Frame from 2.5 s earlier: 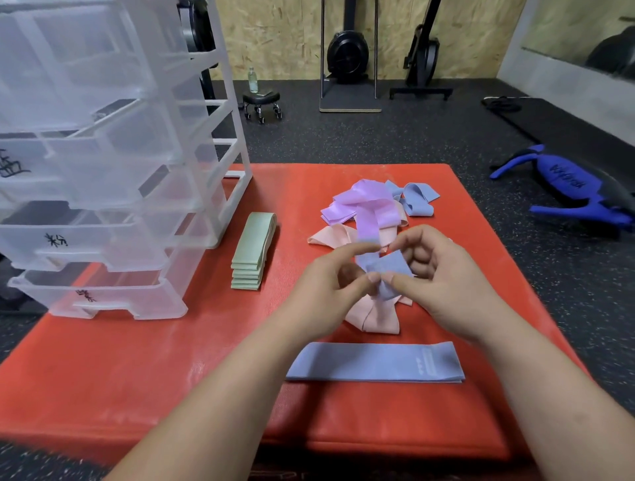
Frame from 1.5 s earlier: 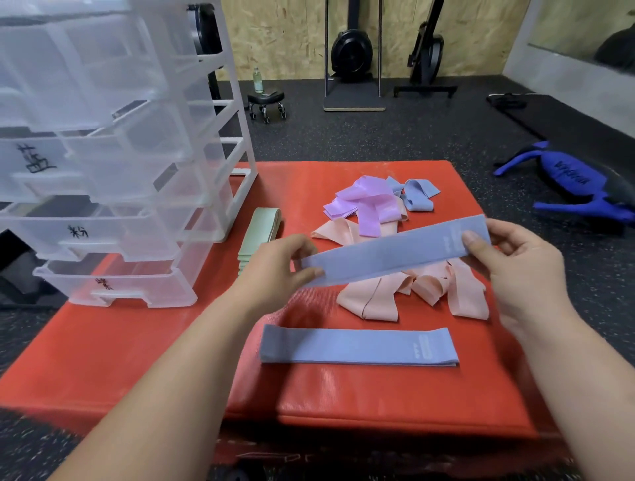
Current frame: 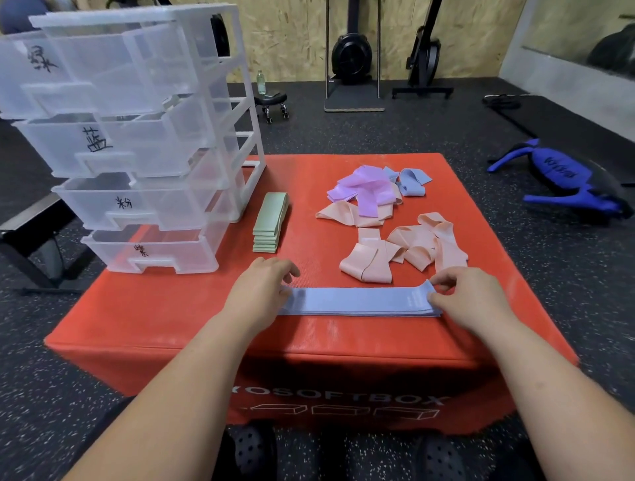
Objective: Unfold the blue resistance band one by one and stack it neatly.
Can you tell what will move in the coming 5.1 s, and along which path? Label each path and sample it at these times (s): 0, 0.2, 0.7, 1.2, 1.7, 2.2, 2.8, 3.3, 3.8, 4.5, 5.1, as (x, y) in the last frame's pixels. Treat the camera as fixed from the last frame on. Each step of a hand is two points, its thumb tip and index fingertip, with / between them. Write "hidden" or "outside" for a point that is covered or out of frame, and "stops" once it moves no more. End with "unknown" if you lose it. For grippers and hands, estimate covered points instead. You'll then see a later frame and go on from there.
blue resistance band: (413, 181) (413, 181) (413, 181) (413, 181) (413, 181) (407, 193) (371, 233) (359, 240) (358, 234) (372, 230) (378, 229)
left hand: (283, 289)/(295, 276) (302, 300)/(301, 272) (299, 315)/(306, 279) (345, 263)/(339, 235) (358, 252)/(355, 231) (356, 246)/(354, 229) (361, 235)/(357, 212) (347, 219)/(351, 226) (341, 224)/(340, 209) (348, 220)/(365, 206) (367, 231)/(360, 233)
right hand: (434, 299)/(429, 286) (420, 310)/(419, 276) (422, 321)/(414, 290) (396, 250)/(396, 234) (399, 208)/(406, 195) (416, 188)/(411, 180) (382, 224)/(387, 209) (364, 225)/(355, 212) (366, 225)/(362, 204) (378, 227)/(371, 200) (397, 220)/(403, 194)

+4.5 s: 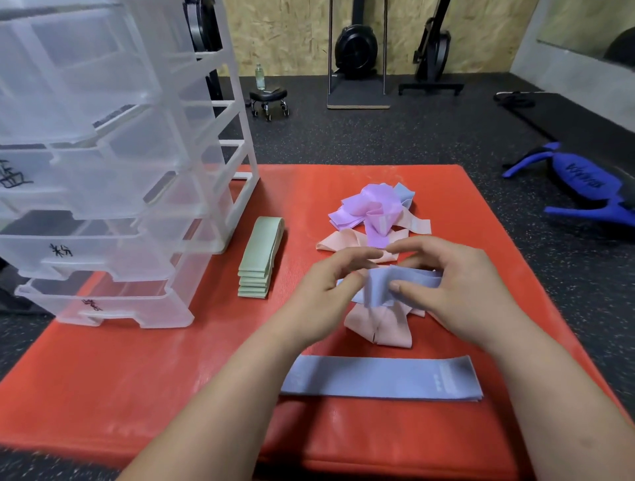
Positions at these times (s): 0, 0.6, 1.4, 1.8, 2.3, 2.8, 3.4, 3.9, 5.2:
blue resistance band: (389, 285) (397, 284) (387, 305) (376, 347) (371, 380) (372, 379) (377, 382) stops
blue resistance band: (404, 194) (404, 194) (404, 194) (404, 194) (404, 194) (404, 194) (404, 194) (404, 194) (413, 258)
left hand: (358, 273)/(380, 256) (383, 289)/(373, 291) (304, 301)/(305, 289) (274, 336)/(272, 324) (263, 359)/(275, 348) (291, 391)/(298, 339) (318, 383)/(317, 327) (359, 303)/(353, 263) (360, 303)/(354, 270)
right hand: (398, 287)/(390, 252) (425, 280)/(434, 245) (473, 299)/(481, 279) (473, 343)/(472, 326) (463, 369)/(465, 354) (451, 415)/(439, 361) (442, 390)/(434, 341) (415, 231)/(412, 211) (432, 266)/(427, 256)

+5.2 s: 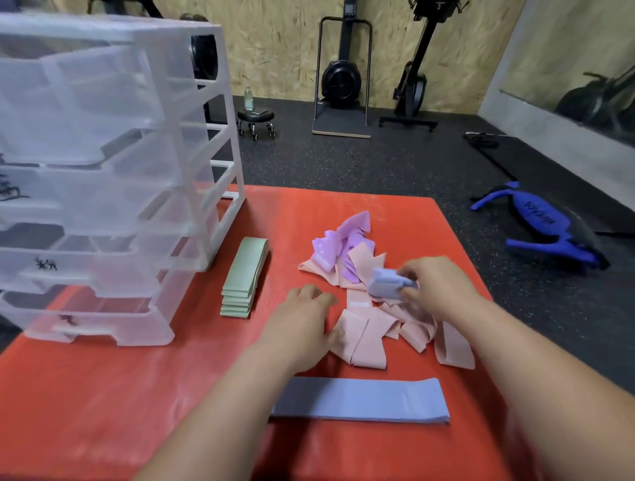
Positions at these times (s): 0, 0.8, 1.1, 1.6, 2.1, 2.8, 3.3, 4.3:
blue resistance band: (389, 284) (382, 275) (371, 276) (366, 297) (362, 289) (361, 298) (387, 302) (346, 404)
left hand: (340, 324)/(335, 293) (331, 319)/(329, 292) (337, 301)/(329, 280) (323, 315)/(320, 280) (326, 287)/(336, 268) (359, 324)/(362, 313) (313, 311)/(309, 317) (246, 383)/(252, 371)
right hand: (405, 292)/(402, 282) (403, 273)/(400, 264) (404, 259)/(402, 258) (408, 308)/(412, 306) (381, 293)/(383, 271) (376, 272)/(379, 262) (458, 294)/(458, 291) (432, 400)/(434, 389)

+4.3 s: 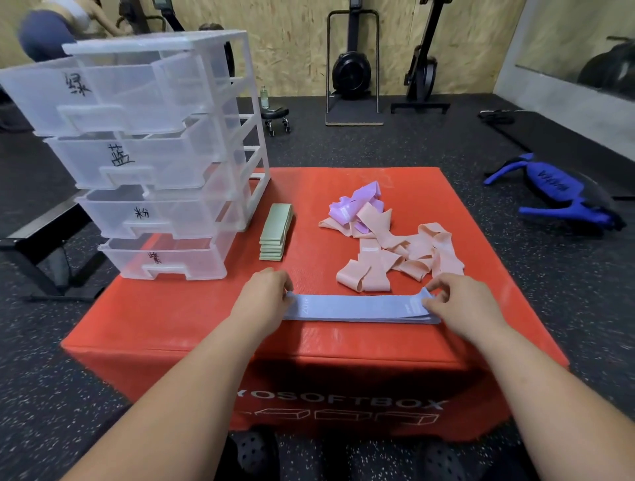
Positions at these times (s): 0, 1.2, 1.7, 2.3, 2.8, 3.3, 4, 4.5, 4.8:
blue resistance band: (359, 306) (366, 307) (370, 307) (380, 307) (351, 282) (295, 292) (302, 297) (310, 300) (311, 299)
stack of blue resistance bands: (359, 310) (366, 309) (370, 309) (371, 306) (338, 293) (295, 298) (302, 301) (310, 302) (311, 301)
left hand: (284, 296)/(287, 290) (323, 324)/(327, 281) (334, 322)/(341, 294) (381, 268)/(380, 277) (345, 270)/(339, 256) (260, 282)/(255, 277) (266, 283)/(262, 267) (298, 321)/(303, 280) (298, 319)/(302, 284)
right hand: (428, 305)/(429, 297) (419, 306)/(420, 283) (427, 310)/(420, 290) (390, 278)/(393, 254) (342, 319)/(345, 250) (312, 317)/(309, 270) (311, 316)/(312, 281) (313, 317)/(316, 276) (307, 298)/(334, 279)

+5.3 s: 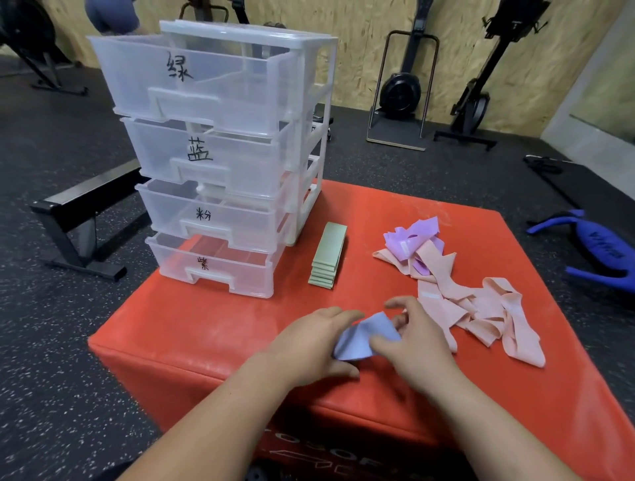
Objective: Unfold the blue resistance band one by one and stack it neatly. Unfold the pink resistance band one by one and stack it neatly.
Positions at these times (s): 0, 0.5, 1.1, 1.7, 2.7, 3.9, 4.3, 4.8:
blue resistance band: (365, 335) (367, 279) (365, 269) (374, 274) stops
stack of blue resistance bands: (365, 337) (367, 284) (366, 273) (375, 283) stops
pink resistance band: (440, 315) (440, 315) (440, 315) (440, 315) (499, 358) (479, 334) (463, 345) (436, 398)
left hand: (359, 369)/(361, 308) (365, 308)/(357, 274) (370, 303)/(362, 289) (408, 333)/(407, 307) (448, 339)/(455, 315) (456, 307)/(465, 295) (390, 302)/(390, 287) (359, 366)/(362, 343)
right hand: (376, 343)/(383, 308) (374, 268)/(373, 239) (369, 258)/(365, 252) (460, 350)/(461, 342) (537, 331)/(534, 328) (505, 358)/(506, 358) (543, 391)/(545, 389) (530, 433)/(536, 408)

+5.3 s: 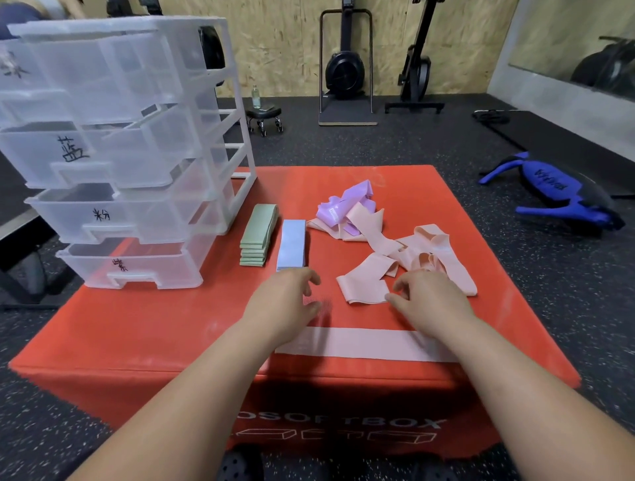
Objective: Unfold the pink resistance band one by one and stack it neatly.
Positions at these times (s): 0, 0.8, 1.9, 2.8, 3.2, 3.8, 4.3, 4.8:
pink resistance band: (365, 281) (365, 252) (351, 265) (367, 341) (369, 341) stops
left hand: (318, 300)/(319, 279) (355, 235)/(364, 246) (293, 239)/(295, 242) (290, 325)/(285, 317) (283, 351)/(302, 320) (328, 318)/(331, 294) (362, 288)/(366, 276) (365, 288)/(368, 278)
right hand: (388, 291)/(395, 293) (365, 268)/(361, 250) (403, 289)/(414, 288) (443, 346)/(449, 329) (456, 368)/(440, 332) (437, 292)/(432, 264) (425, 266)/(432, 262) (396, 269)/(409, 260)

